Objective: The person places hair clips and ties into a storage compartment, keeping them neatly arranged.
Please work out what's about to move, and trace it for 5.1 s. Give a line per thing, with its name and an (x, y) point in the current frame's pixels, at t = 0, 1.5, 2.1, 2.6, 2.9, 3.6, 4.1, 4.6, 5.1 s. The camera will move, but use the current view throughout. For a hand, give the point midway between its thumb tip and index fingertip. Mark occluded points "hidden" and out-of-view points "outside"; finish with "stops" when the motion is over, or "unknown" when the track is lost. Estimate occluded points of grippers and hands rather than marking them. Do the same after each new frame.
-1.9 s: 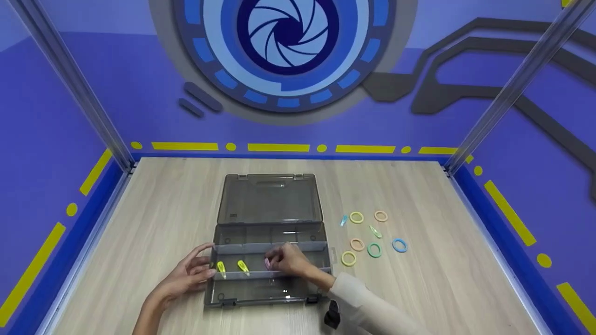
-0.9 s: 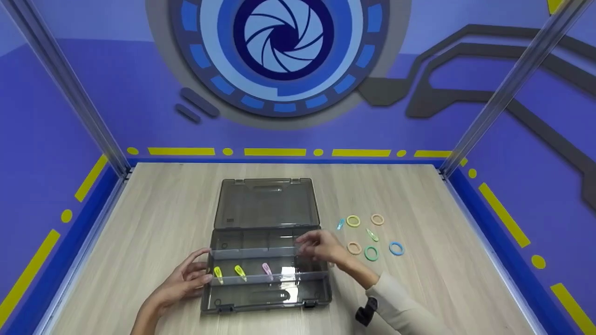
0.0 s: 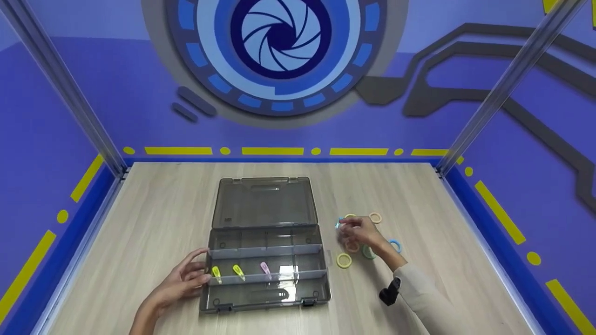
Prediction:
blue hair clip: (337, 225) (338, 223) (336, 224) (338, 224) (337, 225) (338, 226) (325, 231) (304, 243) (290, 255)
right hand: (345, 230) (343, 223) (341, 225) (341, 227) (341, 229) (342, 227) (328, 232) (307, 243) (293, 257)

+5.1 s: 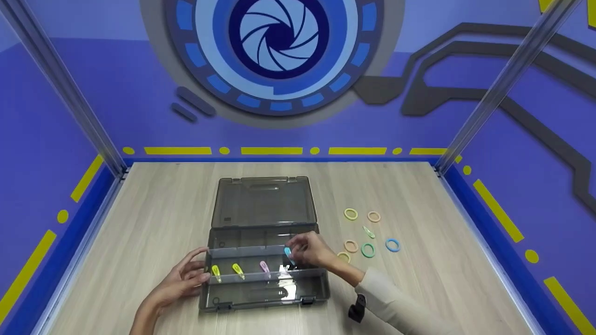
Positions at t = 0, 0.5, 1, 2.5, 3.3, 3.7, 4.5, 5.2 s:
blue hair clip: (289, 254) (283, 265) stops
right hand: (292, 256) (289, 265) (289, 265) (346, 220) (371, 232) (375, 237) (371, 238) (368, 232)

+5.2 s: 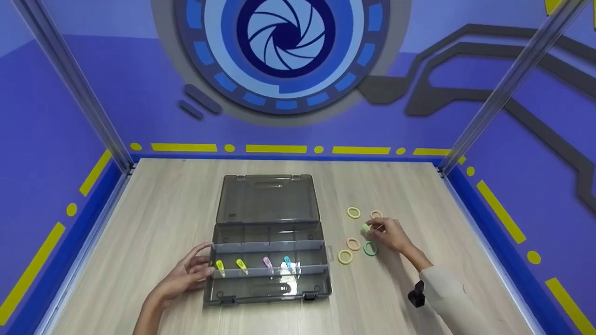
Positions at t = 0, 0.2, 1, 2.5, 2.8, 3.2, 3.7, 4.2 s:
light green hair clip: (365, 229) (359, 228) (334, 238) (302, 252) (302, 257) (303, 257) (304, 258) (306, 261)
right hand: (371, 231) (364, 231) (338, 243) (307, 255) (307, 258) (309, 257) (313, 260) (320, 249)

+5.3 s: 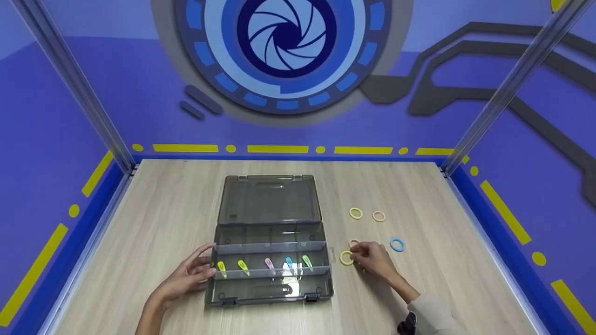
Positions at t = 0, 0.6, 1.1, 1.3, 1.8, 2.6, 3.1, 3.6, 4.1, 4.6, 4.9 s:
yellow hair tie: (347, 258) (347, 260) (349, 253) (348, 250) (345, 239) (314, 234) (291, 239) (275, 239) (259, 237) (247, 236) (241, 235)
right hand: (354, 256) (353, 259) (355, 253) (355, 248) (353, 238) (322, 234) (298, 238) (283, 238) (267, 236) (255, 236) (250, 235)

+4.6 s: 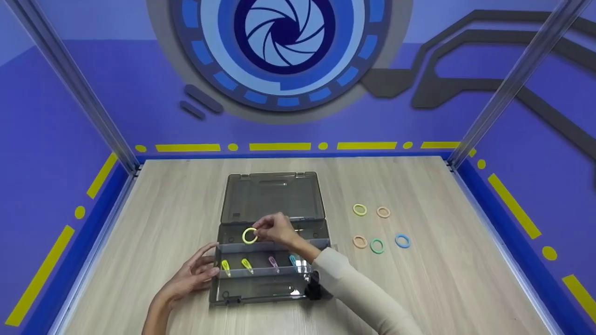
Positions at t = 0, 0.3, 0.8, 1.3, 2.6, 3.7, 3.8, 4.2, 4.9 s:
yellow hair tie: (250, 235) (244, 234) (234, 240) (229, 242) stops
right hand: (258, 234) (253, 234) (245, 238) (240, 241) (318, 202) (394, 212) (393, 212) (388, 215) (392, 217)

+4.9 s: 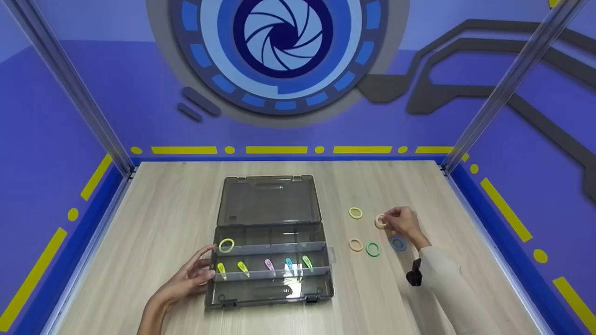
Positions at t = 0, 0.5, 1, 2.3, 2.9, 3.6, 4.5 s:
peach hair tie: (381, 221) (375, 221) (358, 214) (291, 228) (269, 237) (252, 240) (241, 243)
right hand: (388, 220) (382, 219) (364, 213) (297, 227) (278, 236) (262, 239) (253, 242)

